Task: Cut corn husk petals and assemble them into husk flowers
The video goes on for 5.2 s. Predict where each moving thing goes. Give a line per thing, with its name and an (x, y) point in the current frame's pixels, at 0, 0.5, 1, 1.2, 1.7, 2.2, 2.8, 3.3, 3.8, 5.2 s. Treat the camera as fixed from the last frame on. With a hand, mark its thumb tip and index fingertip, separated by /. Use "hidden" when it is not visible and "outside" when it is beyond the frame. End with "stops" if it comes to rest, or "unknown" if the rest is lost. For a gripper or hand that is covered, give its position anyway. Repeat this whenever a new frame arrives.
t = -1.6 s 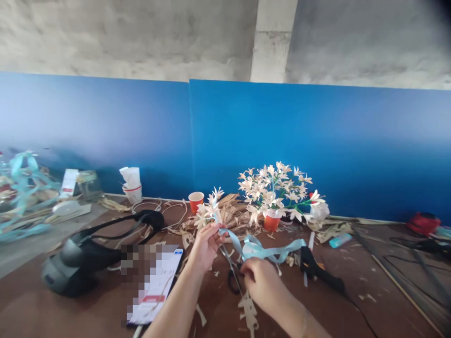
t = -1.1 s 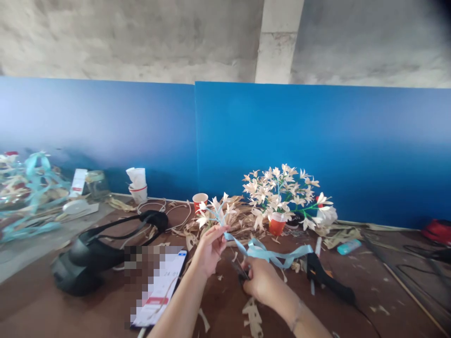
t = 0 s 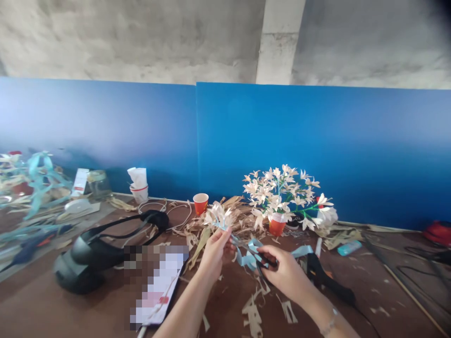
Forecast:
white husk flower sprig with blue stem: (221, 221) (223, 222) (225, 224) (226, 224) (226, 225) (226, 224) (233, 226) (233, 228) (232, 228) (213, 224)
black scissors: (258, 256) (257, 259) (255, 260) (255, 261) (253, 263) (253, 262) (258, 258) (257, 257) (257, 260) (264, 275)
left hand: (232, 228)/(230, 239) (232, 229)/(230, 240) (235, 230)/(232, 242) (236, 231)/(233, 243) (236, 231)/(234, 242) (236, 231)/(237, 241) (246, 247)/(245, 244) (246, 251)/(247, 248) (245, 253)/(248, 250) (242, 232)/(243, 232)
right hand: (261, 268)/(255, 254) (265, 271)/(254, 260) (264, 271)/(251, 263) (262, 272)/(250, 263) (256, 277)/(253, 274) (254, 277)/(254, 270) (257, 264)/(256, 265) (260, 265)/(258, 268) (259, 266)/(257, 271) (264, 293)/(259, 278)

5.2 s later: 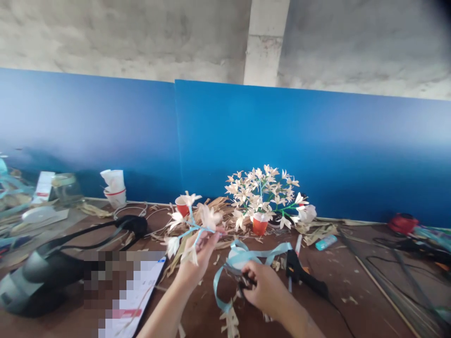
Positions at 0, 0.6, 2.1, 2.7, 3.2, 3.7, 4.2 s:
white husk flower sprig with blue stem: (192, 228) (237, 211) (239, 220) (244, 218) (287, 243) (323, 250) (327, 248)
black scissors: (242, 277) (237, 296) stops
left hand: (221, 234)/(223, 234) (244, 234)/(246, 243) (242, 242)/(243, 248) (244, 240)/(244, 239) (252, 256)/(259, 254) (240, 248)/(242, 252) (240, 248)/(243, 245)
right hand: (245, 293)/(241, 279) (249, 258)/(240, 259) (242, 264)/(237, 264) (239, 265)/(234, 266) (264, 253)/(261, 253) (292, 247)/(288, 247) (294, 245)/(291, 246)

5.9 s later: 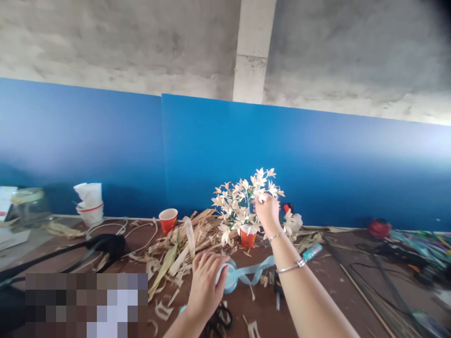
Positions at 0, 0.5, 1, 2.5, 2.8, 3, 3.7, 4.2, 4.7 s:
white husk flower sprig with blue stem: (263, 188) (256, 192) (264, 195) (266, 199) stops
black scissors: (220, 318) (220, 318) (220, 318) (217, 316) (224, 300) (248, 282) (244, 280) (252, 277) (224, 312)
pale corn husk strip: (190, 236) (190, 236) (190, 236) (195, 220) (195, 216) (206, 242) (214, 272) (208, 245) (161, 234)
left hand: (225, 268)/(231, 261) (226, 269)/(232, 261) (225, 267)/(231, 263) (191, 230)/(190, 234) (181, 237)/(181, 236) (181, 251)/(184, 253) (192, 258)/(196, 255) (230, 267)/(231, 268) (195, 244)/(194, 244)
right hand: (260, 201)/(257, 202) (256, 206)/(255, 206) (261, 216)/(257, 218) (227, 323)/(214, 306) (230, 314)/(219, 287) (236, 288)/(234, 267) (235, 278)/(240, 269) (238, 277)/(246, 269) outside/(215, 323)

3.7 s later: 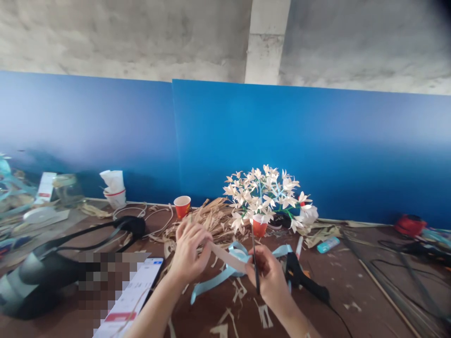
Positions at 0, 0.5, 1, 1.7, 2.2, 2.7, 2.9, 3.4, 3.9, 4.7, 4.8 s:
black scissors: (256, 266) (264, 264) (236, 294) (240, 273) (253, 272) (240, 271) (240, 270) (240, 270) (240, 270) stops
light blue ribbon roll: (237, 259) (237, 259) (237, 259) (237, 259) (255, 250) stops
pale corn husk strip: (225, 256) (219, 231) (175, 218) (205, 222) (203, 221) (210, 223) (212, 224) stops
left hand: (205, 242)/(208, 240) (241, 253)/(242, 254) (207, 229)/(207, 229) (222, 236)/(221, 237) (221, 236)/(221, 234) (228, 241)/(227, 241) (231, 244)/(230, 245) (231, 243)/(230, 245) (228, 242)/(226, 251) (224, 237)/(225, 239) (224, 237)/(225, 240)
right hand: (246, 263)/(251, 255) (249, 262)/(257, 256) (231, 326)/(227, 301) (231, 282)/(232, 276) (241, 267)/(244, 277) (233, 273)/(230, 275) (232, 273)/(231, 275) (230, 276)/(232, 280) (231, 277)/(234, 281) (229, 278)/(233, 284) (228, 279)/(233, 285)

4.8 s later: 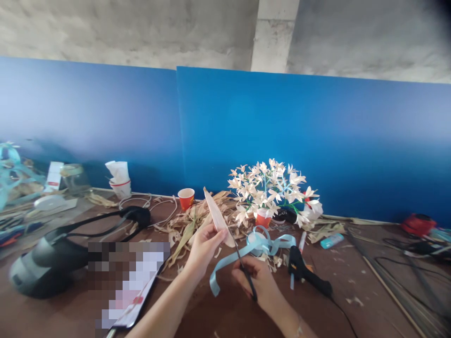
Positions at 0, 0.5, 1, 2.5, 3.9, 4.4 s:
black scissors: (242, 265) (241, 266) (241, 268) (239, 273) stops
right hand: (232, 270)/(236, 276) (231, 273)/(235, 277) (230, 274)/(235, 278) (228, 283)/(233, 288) (229, 287)/(231, 287) (230, 287)/(232, 289)

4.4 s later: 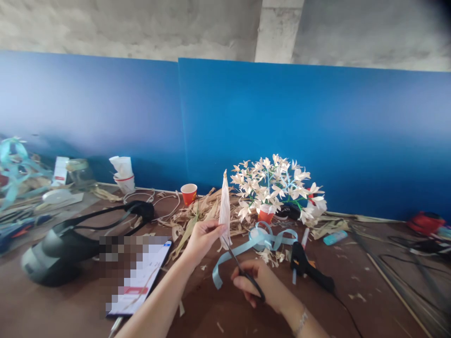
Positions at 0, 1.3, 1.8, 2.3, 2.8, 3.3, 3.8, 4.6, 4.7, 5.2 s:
black scissors: (240, 269) (242, 269) (244, 266) (245, 264) (244, 263) (245, 262) (244, 265) (249, 265) stops
pale corn husk strip: (225, 211) (223, 208) (216, 207) (216, 210) (215, 211) (215, 214) (213, 212) (221, 216) (222, 216) (225, 218)
left hand: (227, 226)/(226, 234) (227, 225)/(227, 229) (225, 222)/(225, 229) (226, 223)/(226, 232) (227, 223)/(228, 228) (230, 224)/(229, 229) (224, 220)/(224, 223) (227, 228)/(226, 233) (227, 229)/(227, 234) (229, 232)/(229, 238)
right hand: (232, 280)/(234, 282) (232, 275)/(236, 282) (233, 272)/(238, 277) (233, 268)/(238, 273) (234, 266)/(238, 272) (233, 265)/(238, 271) (234, 272)/(238, 273) (242, 275)/(242, 278) stops

